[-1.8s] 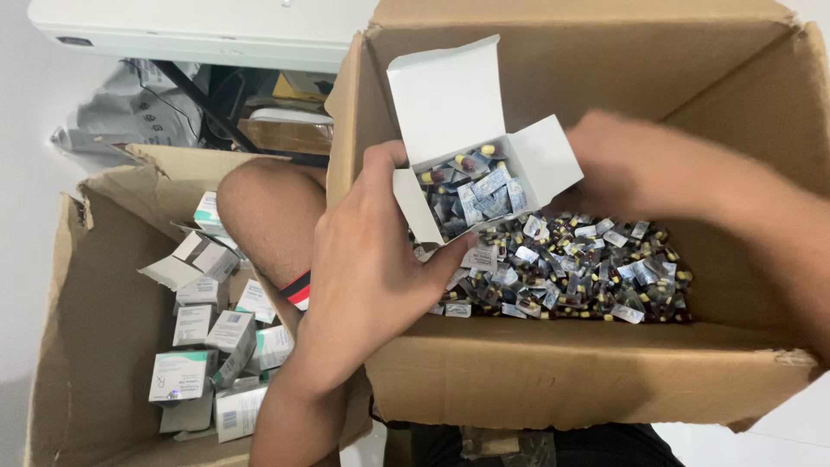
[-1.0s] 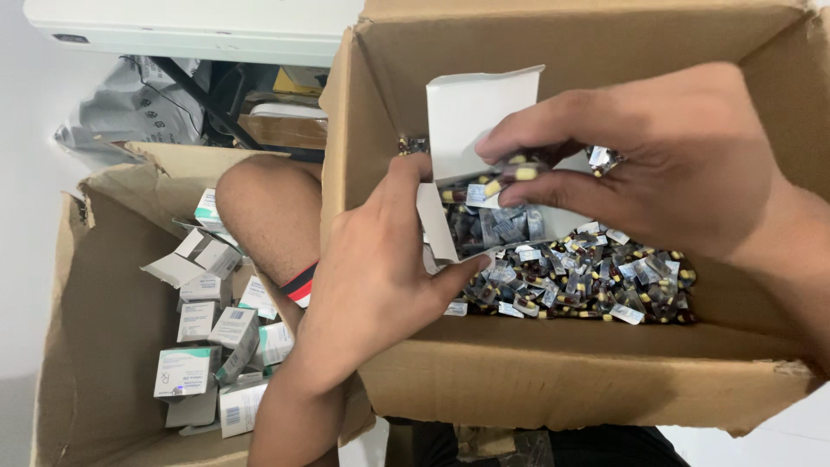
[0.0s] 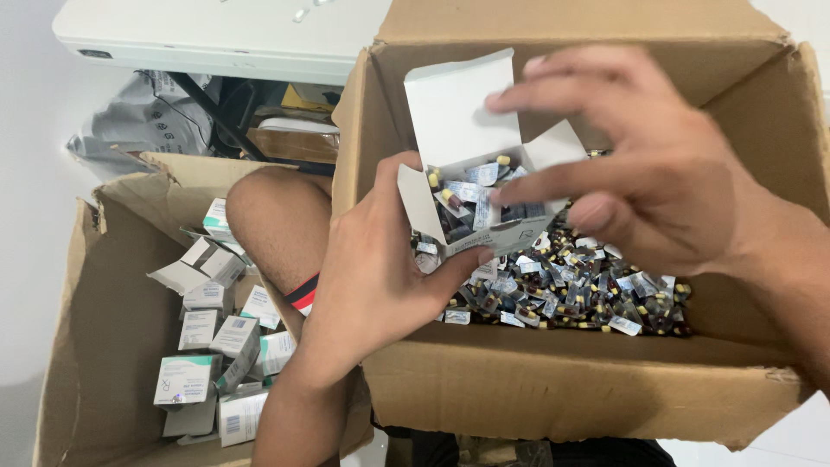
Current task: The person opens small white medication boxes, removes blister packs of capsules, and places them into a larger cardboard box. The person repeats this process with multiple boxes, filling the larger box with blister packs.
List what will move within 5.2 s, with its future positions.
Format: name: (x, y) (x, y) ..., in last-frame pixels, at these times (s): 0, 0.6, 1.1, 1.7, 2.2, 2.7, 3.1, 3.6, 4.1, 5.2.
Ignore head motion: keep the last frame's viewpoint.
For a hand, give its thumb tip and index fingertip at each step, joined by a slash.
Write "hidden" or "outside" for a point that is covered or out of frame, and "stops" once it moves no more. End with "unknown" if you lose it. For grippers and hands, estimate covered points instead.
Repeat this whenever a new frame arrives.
white and green medicine box: (480, 201) (485, 203) (466, 170) (473, 185) (479, 198) (483, 202) (484, 204) (485, 213) (488, 215) (482, 197)
left hand: (483, 249)/(434, 166) (477, 252)/(434, 164) (469, 217)/(361, 129) (471, 239)/(444, 168) (474, 237)/(413, 172) (474, 245)/(413, 176) (474, 244)/(413, 176) (475, 254)/(426, 188) (481, 256)/(430, 192) (467, 240)/(450, 160)
right hand: (564, 225)/(507, 195) (514, 259)/(461, 195) (522, 210)/(540, 110) (521, 213)/(492, 151) (520, 189)/(513, 170) (517, 182)/(519, 159) (515, 189)/(525, 162) (502, 229)/(540, 217) (510, 205)/(534, 195) (504, 246)/(472, 141)

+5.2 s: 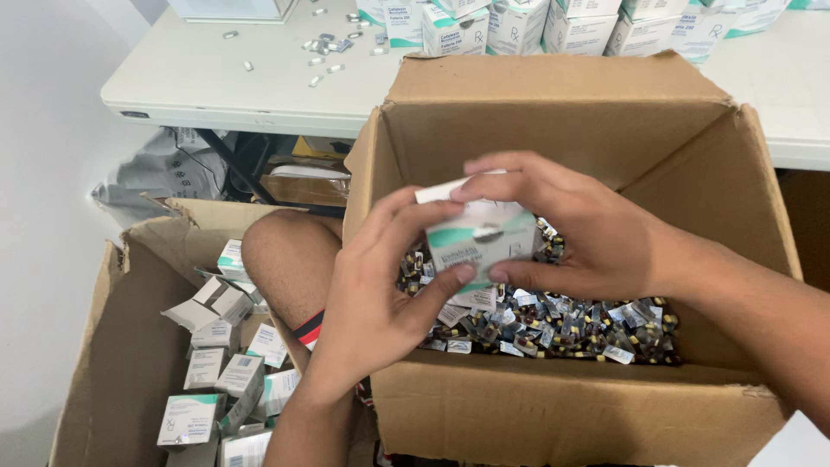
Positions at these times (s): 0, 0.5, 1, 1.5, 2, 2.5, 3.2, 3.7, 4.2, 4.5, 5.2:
white and green medicine box: (189, 420) (189, 420) (189, 420) (189, 420) hidden hidden (202, 397) (180, 310) (374, 207) (392, 222) (463, 249)
left hand: (466, 271)/(451, 204) (468, 276)/(403, 163) (468, 270)/(412, 165) (434, 254)/(458, 219) (215, 288)/(216, 269) (203, 348)/(192, 336) (217, 397)/(195, 367) (201, 327)/(156, 289) (374, 228)/(339, 185) (388, 232)/(356, 182) (476, 310)/(444, 206)

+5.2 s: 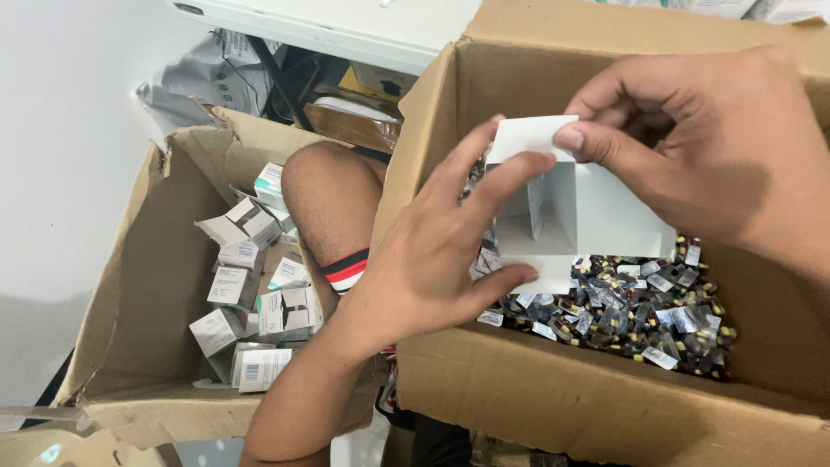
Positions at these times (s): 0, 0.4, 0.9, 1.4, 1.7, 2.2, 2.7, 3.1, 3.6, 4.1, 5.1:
white and green medicine box: (538, 208) (543, 238) (528, 230) (527, 227) (533, 234) (541, 235) (542, 238) (540, 240) (540, 237) (546, 256) (539, 270)
handful of blister-packed capsules: hidden hidden hidden hidden hidden hidden hidden hidden (648, 149) (621, 174) (534, 276)
left hand: (537, 277)/(538, 150) (525, 303)/(548, 162) (526, 286)/(490, 139) (522, 281)/(494, 147) (510, 284)/(506, 163) (519, 291)/(534, 180) (514, 291)/(529, 176) (517, 294)/(523, 177) (525, 296)/(530, 171) (529, 311)/(534, 189) (535, 306)/(534, 166)
right hand: (574, 135)/(582, 120) (571, 169)/(573, 167) (534, 276)/(552, 234) (543, 269)/(526, 220) (576, 169)/(579, 165) (602, 263)/(589, 241) (612, 299)/(608, 267) (608, 338)/(616, 309) (641, 182)/(629, 154) (575, 223)/(559, 163) (587, 271)/(509, 256)

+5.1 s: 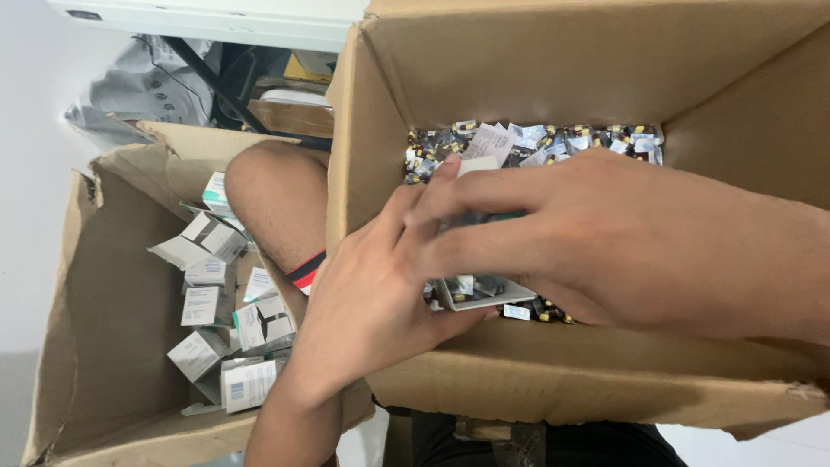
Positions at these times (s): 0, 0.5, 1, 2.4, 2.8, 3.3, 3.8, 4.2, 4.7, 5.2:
white and green medicine box: (480, 275) (482, 257) (486, 250) (487, 246) (485, 261) (491, 268) (490, 267) (489, 266) (486, 259) (469, 224)
handful of blister-packed capsules: (475, 283) (469, 260) (464, 262) (467, 261) (469, 267) hidden hidden hidden hidden hidden
handful of blister-packed capsules: hidden hidden hidden (593, 104) (525, 159) (495, 201) (490, 247) hidden hidden hidden
left hand: (485, 312)/(454, 159) (481, 308)/(441, 173) (479, 311)/(438, 162) (485, 305)/(454, 169) (488, 317)/(436, 169) (497, 315)/(437, 193) (499, 316)/(441, 198) (492, 317)/(439, 177) (472, 304)/(456, 154) (496, 276)/(429, 156)
right hand: (527, 275)/(432, 275) (481, 189)/(438, 163) (571, 166)/(595, 160) (580, 143)/(559, 105) (479, 200)/(467, 146) (463, 234)/(442, 183) (483, 244)/(427, 197) (487, 234)/(424, 180) (492, 233)/(472, 211) (567, 59)/(564, 61)

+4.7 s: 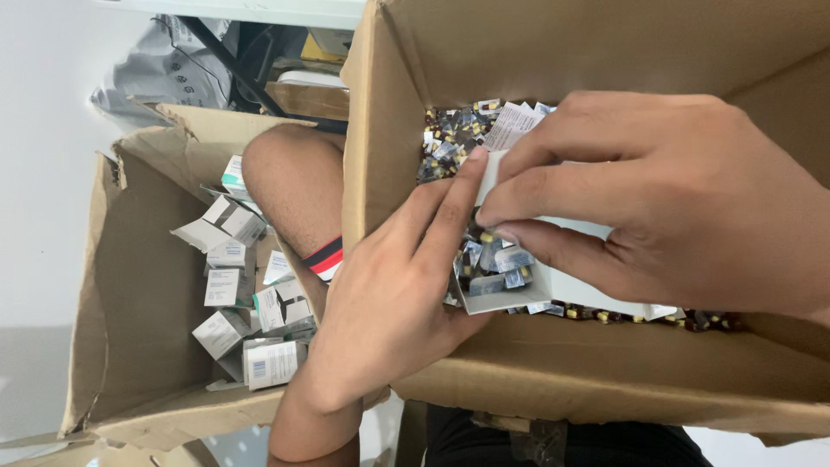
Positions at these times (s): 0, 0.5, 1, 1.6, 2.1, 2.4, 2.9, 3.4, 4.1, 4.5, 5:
white and green medicine box: (506, 259) (488, 222) (501, 224) (484, 210) (507, 210) (509, 201) (514, 249) (515, 252) (517, 238) stops
handful of blister-packed capsules: hidden hidden hidden (604, 131) (687, 44) (705, 101) (538, 180) hidden hidden hidden hidden
left hand: (490, 305)/(474, 147) (517, 277)/(444, 149) (507, 289)/(461, 146) (501, 272)/(437, 117) (525, 275)/(453, 106) (517, 281)/(457, 113) (513, 314)/(478, 148) (514, 317)/(481, 116) (524, 294)/(477, 139) (522, 294)/(474, 107) (523, 293)/(475, 117)
right hand: (513, 233)/(492, 210) (599, 37)/(595, 39) (561, 272)/(540, 251) (616, 162)/(590, 138) (702, 89)/(646, 51) (673, 167)/(593, 121) (518, 228)/(477, 189) (523, 239)/(498, 225) (543, 221)/(498, 208) (547, 211)/(488, 203) (507, 209)/(479, 183)

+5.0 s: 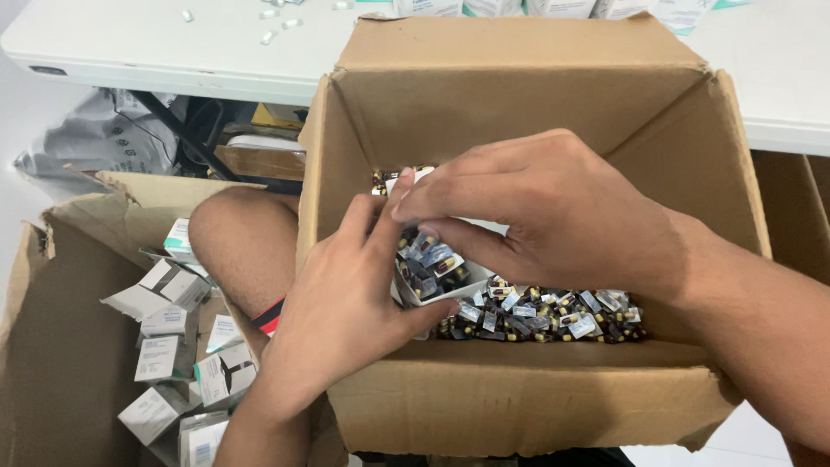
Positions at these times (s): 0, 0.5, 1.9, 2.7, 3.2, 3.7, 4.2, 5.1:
white and green medicine box: (441, 262) (440, 264) (432, 241) (427, 238) (428, 239) (434, 253) (446, 276) (439, 259)
handful of blister-packed capsules: hidden hidden hidden hidden hidden (514, 149) (485, 218) (427, 263)
left hand: (451, 310)/(407, 175) (455, 314)/(395, 169) (440, 289)/(376, 162) (434, 286)/(374, 164) (440, 291)/(378, 166) (450, 316)/(391, 168) (459, 340)/(415, 193) (440, 314)/(409, 174)
right hand: (426, 235)/(405, 216) (428, 245)/(409, 229) (431, 198)/(426, 183) (505, 246)/(501, 231) (527, 278)/(511, 265) (488, 174)/(467, 144) (444, 274)/(418, 204) (494, 105)/(496, 103)

